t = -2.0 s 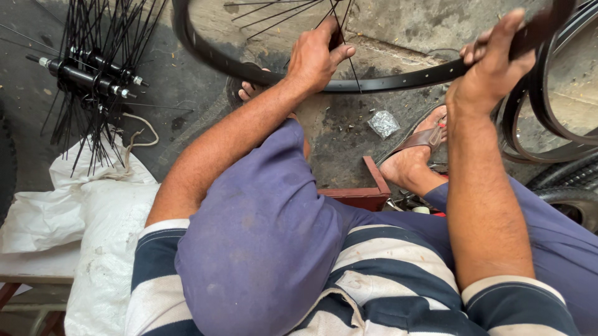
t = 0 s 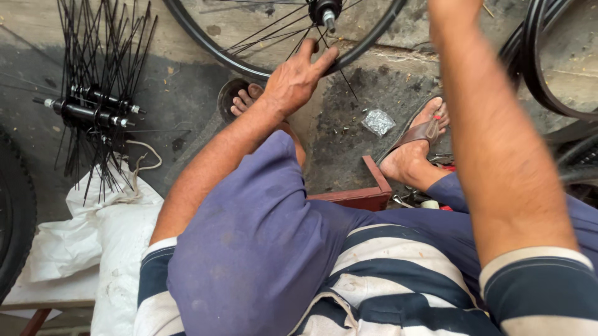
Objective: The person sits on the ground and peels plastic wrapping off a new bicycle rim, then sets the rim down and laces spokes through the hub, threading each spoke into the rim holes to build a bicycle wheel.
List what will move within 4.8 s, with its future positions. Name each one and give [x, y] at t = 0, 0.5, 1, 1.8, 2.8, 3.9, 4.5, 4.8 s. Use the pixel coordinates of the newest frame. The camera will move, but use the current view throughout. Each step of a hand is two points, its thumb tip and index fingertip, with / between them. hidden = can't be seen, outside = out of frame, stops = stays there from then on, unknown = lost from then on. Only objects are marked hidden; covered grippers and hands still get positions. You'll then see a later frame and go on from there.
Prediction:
black bicycle rim: [285, 19] [280, 0] outside outside outside outside outside outside
black hub with spokes: [324, 9] outside outside outside outside outside outside outside
left hand: [313, 71]/[334, 50] [316, 67]/[340, 42] [322, 63]/[343, 34] [320, 65]/[342, 36] [327, 65]/[345, 31] [336, 59]/[347, 13] outside outside

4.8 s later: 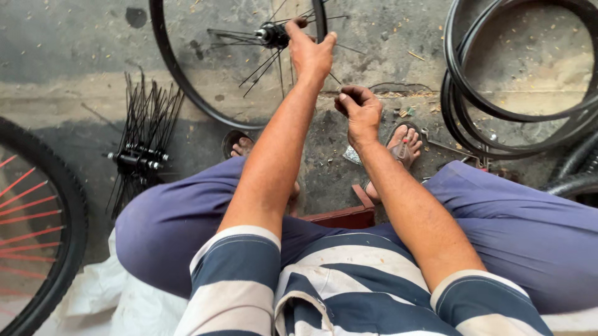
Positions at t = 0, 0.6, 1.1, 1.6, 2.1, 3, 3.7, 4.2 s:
small silver spoke nipple: [342, 96] [346, 90] [345, 90] [347, 89] [348, 87] [349, 88] [347, 77] [349, 77]
right hand: [342, 90]/[344, 84] [344, 83]/[345, 78] [346, 85]/[347, 81] [347, 84]/[348, 80] [347, 81]/[349, 77] [350, 82]/[350, 79] [347, 75]/[345, 92] [350, 69]/[349, 81]

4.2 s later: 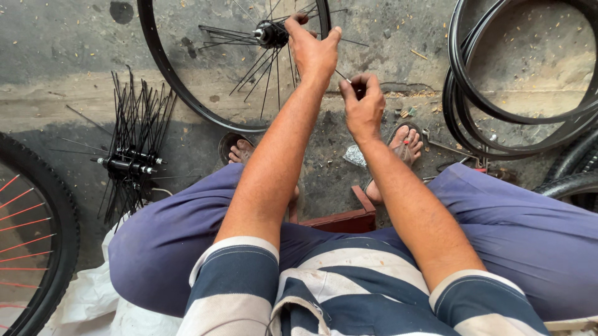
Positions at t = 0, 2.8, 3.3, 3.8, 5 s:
black bicycle rim: [234, 43] hidden hidden [246, 82] [263, 39]
black hub with spokes: [272, 35] hidden hidden [277, 57] [268, 21]
small silver spoke nipple: [349, 81] hidden hidden hidden outside
right hand: [349, 73]/[347, 85] [325, 183]/[328, 178] [325, 150]/[320, 144] [264, 156]/[260, 147] [331, 68]/[336, 84]

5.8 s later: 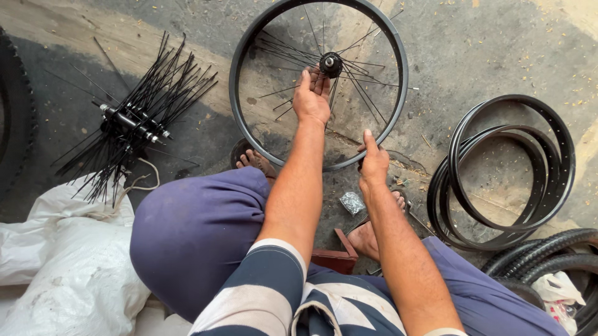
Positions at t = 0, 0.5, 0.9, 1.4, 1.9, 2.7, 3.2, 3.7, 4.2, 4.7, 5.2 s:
black bicycle rim: [319, 82] [320, 87] [322, 92] [327, 96] [337, 86] [344, 85] [339, 78] [332, 73] stops
black hub with spokes: [330, 64] [333, 66] [337, 67] [346, 77] [344, 70] [352, 68] [348, 71] [341, 75] stops
small silver spoke nipple: hidden hidden hidden hidden hidden [427, 151] [423, 157] [412, 135] [406, 131] [404, 128] [404, 126]
left hand: [300, 63]/[309, 57] [300, 58]/[307, 51] [295, 90]/[285, 96] [373, 141]/[370, 148] [390, 114]/[395, 126] [409, 100]/[410, 113] [411, 107]/[411, 120] [405, 107]/[398, 115] stops
right hand: [368, 127]/[361, 147] [371, 131]/[362, 151] [370, 134]/[363, 152] [382, 129]/[372, 149] [424, 104]/[404, 126] [425, 143]/[424, 136] [427, 152]/[424, 149] [414, 127]/[409, 129] [412, 126]/[410, 123] [408, 124]/[409, 120] [407, 122]/[407, 120]

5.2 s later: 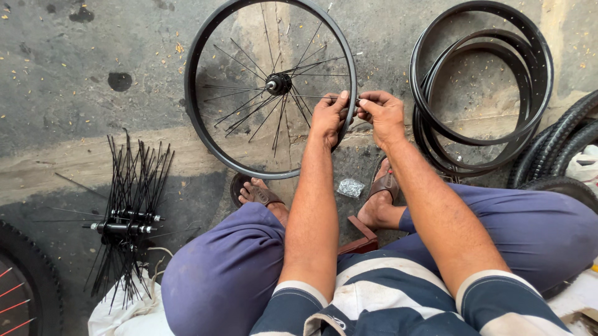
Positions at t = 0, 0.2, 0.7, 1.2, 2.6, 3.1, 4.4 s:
black bicycle rim: [270, 86] [270, 86] [270, 88] [269, 89] [288, 87] [293, 85] [283, 79]
black hub with spokes: [278, 84] [278, 84] [278, 84] [278, 83] [283, 73] stops
left hand: [347, 82]/[349, 90] [348, 81]/[348, 90] [348, 81]/[349, 90] [348, 79]/[350, 88] [351, 94]/[359, 101] [345, 81]/[355, 92] [350, 72]/[355, 88]
right hand: [360, 95]/[359, 92] [361, 87]/[357, 102] [363, 82]/[361, 97] [363, 85]/[364, 99] [369, 64]/[366, 77] [377, 50]/[370, 66] [370, 42]/[367, 55]

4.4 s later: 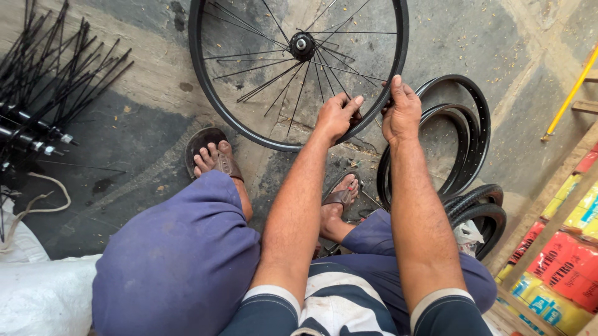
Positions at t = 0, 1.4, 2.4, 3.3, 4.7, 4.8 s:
black bicycle rim: [299, 54] [282, 42] [284, 43] [279, 47] [303, 55] [304, 55]
left hand: [370, 89]/[363, 105] [351, 87]/[351, 101] [353, 86]/[353, 99] [349, 89]/[349, 102] [296, 60]/[293, 76] [277, 53]/[284, 67]
right hand: [399, 71]/[387, 81] [359, 116]/[362, 111] [360, 116]/[364, 111] [370, 108]/[356, 118] [372, 107]/[366, 110] [372, 106]/[367, 108]

